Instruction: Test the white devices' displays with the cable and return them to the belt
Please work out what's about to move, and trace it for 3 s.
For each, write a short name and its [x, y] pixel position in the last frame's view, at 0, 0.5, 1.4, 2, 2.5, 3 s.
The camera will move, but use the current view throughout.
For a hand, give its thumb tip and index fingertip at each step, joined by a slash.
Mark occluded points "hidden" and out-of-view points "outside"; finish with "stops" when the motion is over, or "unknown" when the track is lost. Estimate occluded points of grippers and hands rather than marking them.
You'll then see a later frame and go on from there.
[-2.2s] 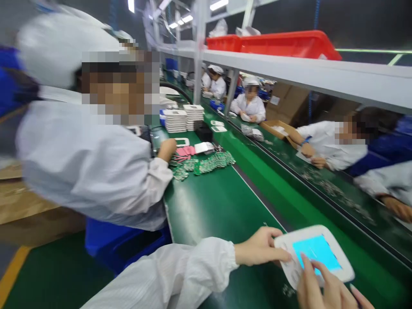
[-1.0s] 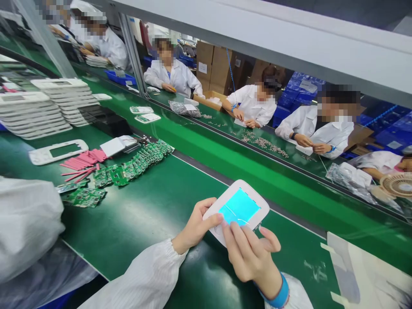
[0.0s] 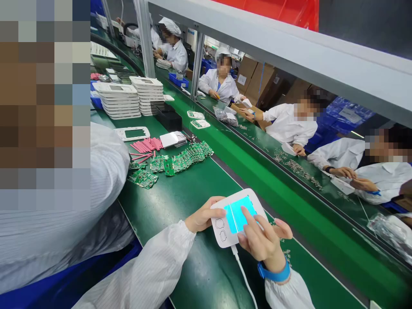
white display device: [238, 217] [238, 212] [238, 221] [253, 241] [259, 244] [261, 247]
right hand: [241, 234]/[247, 234] [241, 234]/[246, 233] [233, 237]/[235, 239] [234, 248]/[233, 240] [241, 245]/[234, 238] [249, 222]/[249, 210]

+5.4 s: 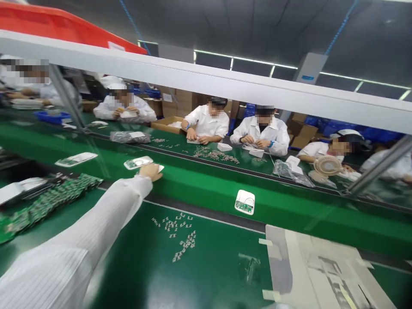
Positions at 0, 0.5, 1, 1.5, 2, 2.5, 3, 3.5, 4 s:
white display device: [155, 169] [160, 171] [177, 165] [170, 183] [169, 185] [166, 194] [175, 201] stops
white USB test cable: hidden hidden [208, 266] [190, 237] [186, 234] [209, 237] [216, 242] [207, 241] [204, 240]
left hand: [174, 169]/[172, 169] [165, 172]/[163, 170] [185, 162]/[184, 161] [160, 184]/[176, 155] [162, 186]/[181, 157] [167, 209]/[178, 173] [167, 216]/[168, 168] [166, 210]/[172, 167] [167, 211]/[173, 167]

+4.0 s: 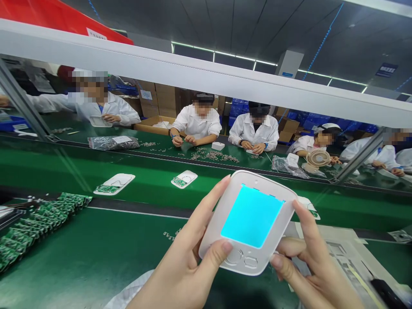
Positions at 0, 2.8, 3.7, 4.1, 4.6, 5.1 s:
white display device: [249, 222] [355, 217] stops
white display device: [184, 179] [243, 205] [261, 213] [258, 211] [260, 216] [253, 208]
white USB test cable: [286, 259] hidden [285, 240] [282, 239] [284, 246] [280, 233]
left hand: [229, 231]/[215, 180] [237, 219]/[242, 196] [260, 234]/[259, 207] [259, 231]/[255, 203] [257, 238]/[260, 207] [250, 218]/[249, 202]

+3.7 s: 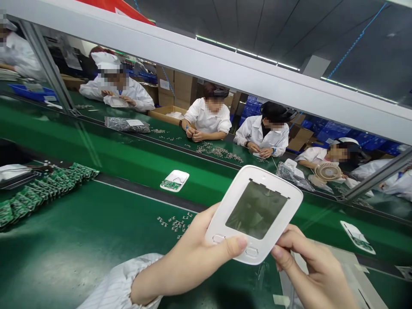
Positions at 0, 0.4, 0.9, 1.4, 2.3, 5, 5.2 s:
white display device: [254, 215] [251, 212] [252, 217] [247, 208] [257, 213] [220, 189] [220, 189]
white display device: [174, 180] [174, 180] [174, 180] [174, 180] [174, 180] [243, 200] [235, 195]
white USB test cable: [276, 249] [273, 247] [274, 255] [272, 241] [276, 249] [290, 273] [265, 247]
left hand: [250, 236]/[253, 208] [249, 233]/[250, 203] [245, 240]/[254, 209] [242, 218]/[245, 202] [245, 228]/[248, 210] [238, 203]/[239, 201] [225, 202]/[230, 196]
right hand: [272, 245]/[271, 262] [271, 246]/[261, 253] [271, 253]/[267, 266] [272, 245]/[261, 241] [275, 252]/[260, 244] [285, 266]/[291, 282] [264, 244]/[269, 256]

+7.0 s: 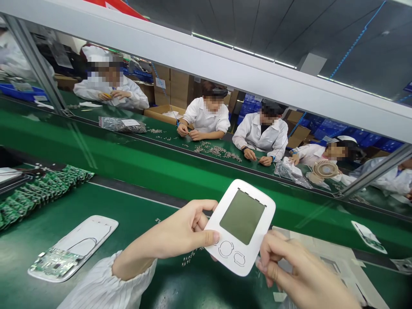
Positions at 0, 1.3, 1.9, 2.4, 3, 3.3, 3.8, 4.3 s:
white display device: [240, 227] [243, 231] [242, 230] [223, 196] [212, 182] [216, 196] [230, 204] [230, 204]
white USB test cable: [260, 264] [263, 270] [262, 268] [262, 253] [295, 271] [296, 276] [305, 283] [294, 279]
left hand: [225, 239]/[229, 212] [214, 251]/[216, 207] [213, 248]/[217, 207] [208, 197]/[214, 181] [211, 190]/[208, 183] [224, 205]/[221, 200] [206, 204]/[208, 197] [93, 251]/[102, 239]
right hand: [266, 263]/[267, 275] [271, 263]/[272, 284] [268, 260]/[273, 281] [271, 250]/[274, 264] [301, 272]/[307, 289] [305, 280]/[309, 294] [312, 288]/[319, 302] [305, 291]/[308, 300]

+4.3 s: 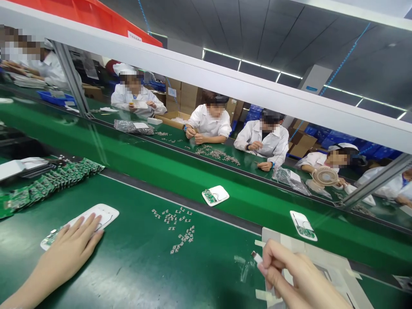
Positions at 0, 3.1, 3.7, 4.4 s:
white display device: [82, 227] [157, 246] [224, 197] [223, 196]
white USB test cable: [259, 259] [242, 277] [238, 232] [238, 229]
left hand: [95, 230]/[103, 222] [148, 262]/[143, 269] [217, 200]/[225, 199] [216, 198]/[225, 197]
right hand: [267, 271]/[267, 276] [250, 283]/[253, 294] [234, 231]/[236, 237] [231, 222]/[231, 232]

